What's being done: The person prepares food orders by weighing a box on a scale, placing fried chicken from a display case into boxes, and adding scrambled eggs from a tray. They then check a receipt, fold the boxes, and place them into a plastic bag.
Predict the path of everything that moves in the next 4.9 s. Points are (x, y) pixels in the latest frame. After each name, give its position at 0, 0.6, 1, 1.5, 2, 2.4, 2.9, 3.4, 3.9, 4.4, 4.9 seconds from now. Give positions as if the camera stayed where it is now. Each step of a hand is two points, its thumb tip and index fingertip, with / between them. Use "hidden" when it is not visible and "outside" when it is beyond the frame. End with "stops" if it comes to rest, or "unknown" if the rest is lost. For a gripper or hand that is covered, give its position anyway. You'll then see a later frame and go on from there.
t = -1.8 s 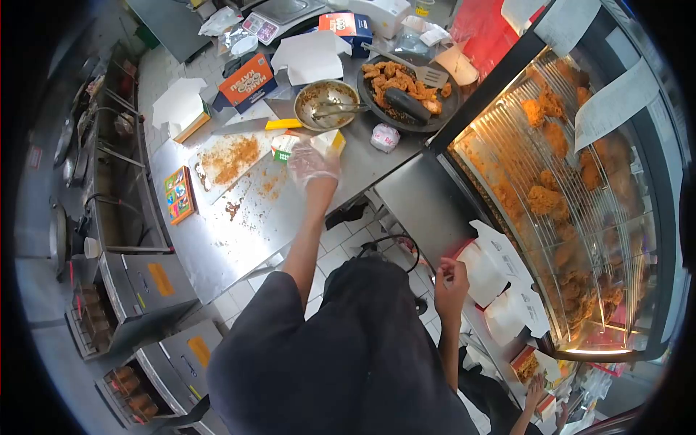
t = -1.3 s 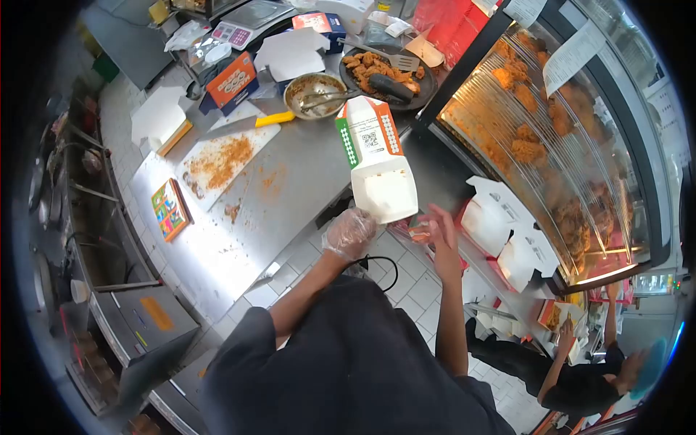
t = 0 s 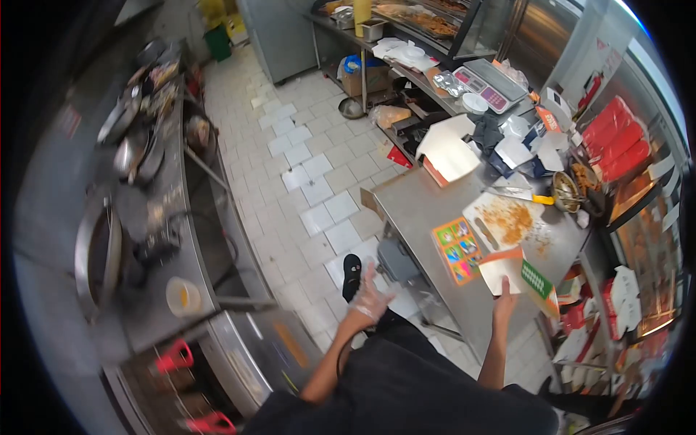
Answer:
green and orange paper box: (519, 277) (349, 64) (425, 61) (494, 67) (497, 73) stops
handful of small fried chicken bites: hidden hidden hidden hidden hidden hidden (445, 32) (450, 25) (506, 69) (484, 64) (484, 64)
left hand: (392, 293)/(368, 261) (278, 105)/(282, 108) (317, 62)/(323, 63) (411, 30)/(420, 29) (447, 37)/(444, 36) (442, 36)/(441, 36) (447, 29)/(448, 26) (456, 25)/(459, 22) (503, 65)/(507, 67) (471, 34)/(474, 37) (429, 32)/(425, 43)
right hand: (501, 276)/(501, 276) (353, 76)/(353, 81) (417, 63)/(433, 73) (489, 67)/(486, 73) (494, 79)/(501, 87) (493, 100)/(500, 101) (494, 100)/(499, 99) (492, 103)/(500, 102) (493, 103)/(502, 100) (492, 95)/(499, 95) (490, 68)/(499, 75)

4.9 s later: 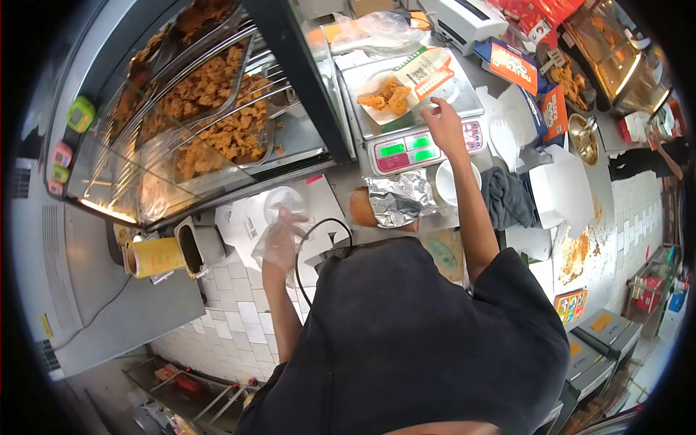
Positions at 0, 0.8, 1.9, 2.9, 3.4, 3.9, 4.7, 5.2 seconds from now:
green and orange paper box: (407, 85) (489, 232) (579, 425) (655, 301) (673, 207) (657, 146) (661, 131) (661, 131)
handful of small fried chicken bites: (385, 97) (457, 222) (575, 418) (652, 296) (667, 203) (652, 139) (655, 127) (655, 127)
white and red meal box with rice: hidden hidden (651, 143) (651, 143) (651, 143) (651, 143) (624, 128) (626, 127)
white and red meal box with rice: hidden hidden (629, 115) (629, 115) (629, 115) (629, 115) (637, 129) (642, 130)
left hand: (286, 208)/(306, 219) (352, 279)/(368, 283) (573, 391)/(570, 383) (659, 291)/(658, 288) (655, 219)/(654, 213) (655, 168)/(653, 164) (622, 136)/(618, 133) (635, 117)/(629, 120)
right hand: (423, 106)/(435, 95) (488, 238)/(486, 232) (569, 421)/(571, 413) (651, 304)/(648, 300) (669, 210)/(665, 207) (652, 140)/(650, 138) (639, 131)/(642, 123) (644, 112)/(645, 96)

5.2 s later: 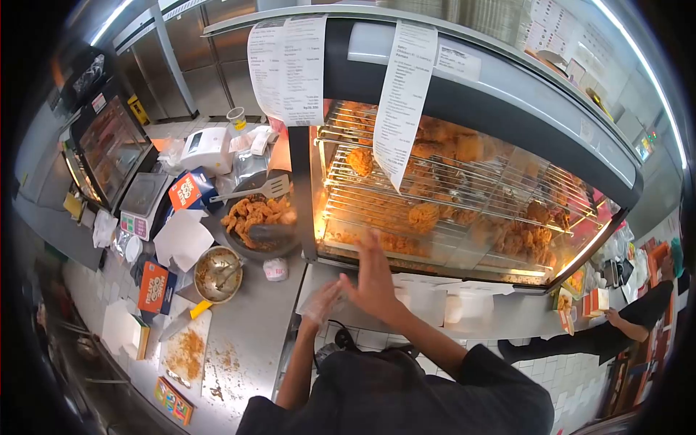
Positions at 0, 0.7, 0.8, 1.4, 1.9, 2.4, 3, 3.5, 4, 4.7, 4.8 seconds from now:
sliding glass door: (386, 196) (451, 198) (472, 203) (485, 214) stops
crispy fried chicken piece: hidden hidden hidden hidden hidden hidden (436, 184) (421, 304) stops
left hand: (341, 279)/(347, 282) (372, 239)/(361, 217) (381, 238)/(371, 216) (386, 154)/(378, 141) (401, 151)/(390, 130) (464, 173)/(460, 149) (446, 206)/(450, 173) (433, 312)/(441, 284) (386, 235)/(389, 223) (371, 106)/(363, 93) (371, 110)/(364, 96)
right hand: (350, 270)/(364, 236) (415, 250)/(412, 230) (438, 260)/(442, 239) (504, 321)/(514, 306) (516, 330)/(525, 316) (510, 322)/(519, 308) (511, 335)/(520, 323) (503, 326)/(510, 313) (505, 331)/(513, 317) (498, 351)/(505, 339) (497, 352)/(504, 341)

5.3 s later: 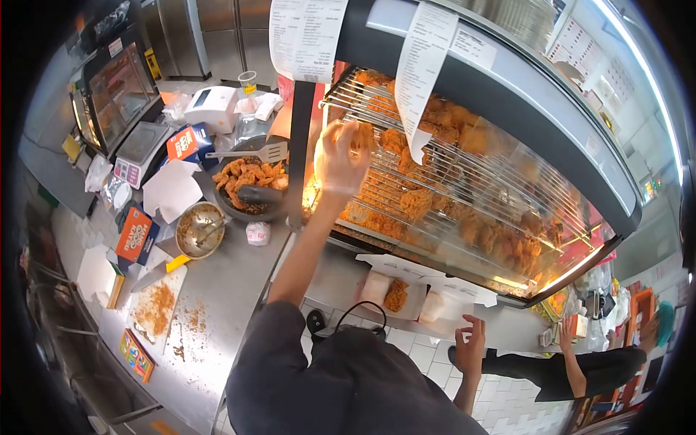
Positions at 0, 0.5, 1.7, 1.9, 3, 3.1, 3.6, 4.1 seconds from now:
crispy fried chicken piece: (396, 295) (396, 295) (396, 295) (396, 295) (398, 289) (398, 280) (397, 159) (411, 150)
fried chicken drumstick: (357, 138) (371, 172) (397, 174) (428, 256) (451, 321) stops
left hand: (369, 146)/(353, 124) (372, 174)/(364, 160) (417, 192)/(411, 176) (433, 273)/(441, 264) (401, 300)/(405, 286) (396, 299)/(401, 285) (417, 179)/(401, 156) (416, 144)/(409, 145)
right hand: (459, 330)/(467, 316) (456, 332)/(463, 318) (467, 348)/(477, 336) (471, 351)/(480, 340) (465, 342)/(473, 332) (464, 340)/(471, 329) (455, 333)/(462, 323) (444, 339)/(451, 328)

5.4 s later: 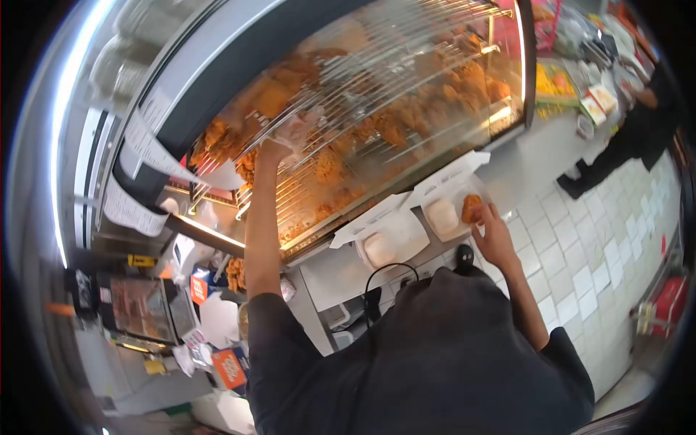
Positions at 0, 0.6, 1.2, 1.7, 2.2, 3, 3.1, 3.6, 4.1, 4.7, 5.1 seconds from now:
long order receipt: (163, 158) (163, 158) (163, 158) (163, 158) (163, 158) (172, 172) (181, 179) (209, 189) (222, 196) (264, 210) (324, 200)
fried chicken thigh: hidden hidden (377, 90) (277, 170) (414, 224) (409, 236) stops
right hand: (477, 222)/(476, 205) (514, 289)/(522, 276) (490, 271)/(496, 258) (465, 236)/(466, 224) (434, 209)/(434, 200) (189, 187)/(185, 163) (192, 188)/(187, 166) (229, 200)/(224, 180) (247, 211)/(241, 188) (287, 205)/(285, 174) (349, 206)/(336, 164)

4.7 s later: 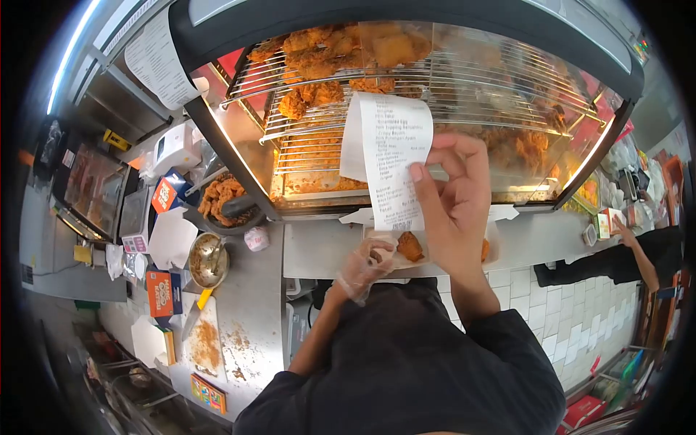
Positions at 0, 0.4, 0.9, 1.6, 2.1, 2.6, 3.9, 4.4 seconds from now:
long order receipt: (391, 158) (441, 186) (473, 201) (335, 242) (372, 267) (416, 273) (539, 228) (515, 236)
orange serving scoop: hidden hidden hidden (610, 193) (599, 187) (597, 182) (590, 180) (597, 189)
left hand: (387, 258)/(387, 248) (389, 199)/(415, 178) (417, 169)/(438, 144) (346, 258)/(341, 243) (389, 257)/(377, 256) (427, 259)/(415, 257) (559, 222)/(545, 216) (537, 233)/(522, 224)
right hand: (416, 168)/(435, 136) (461, 205)/(469, 158) (489, 229)/(489, 195) (522, 242)/(522, 226) (594, 195)/(597, 196) (590, 192)/(592, 191) (581, 183)/(579, 180) (589, 184)/(587, 189)

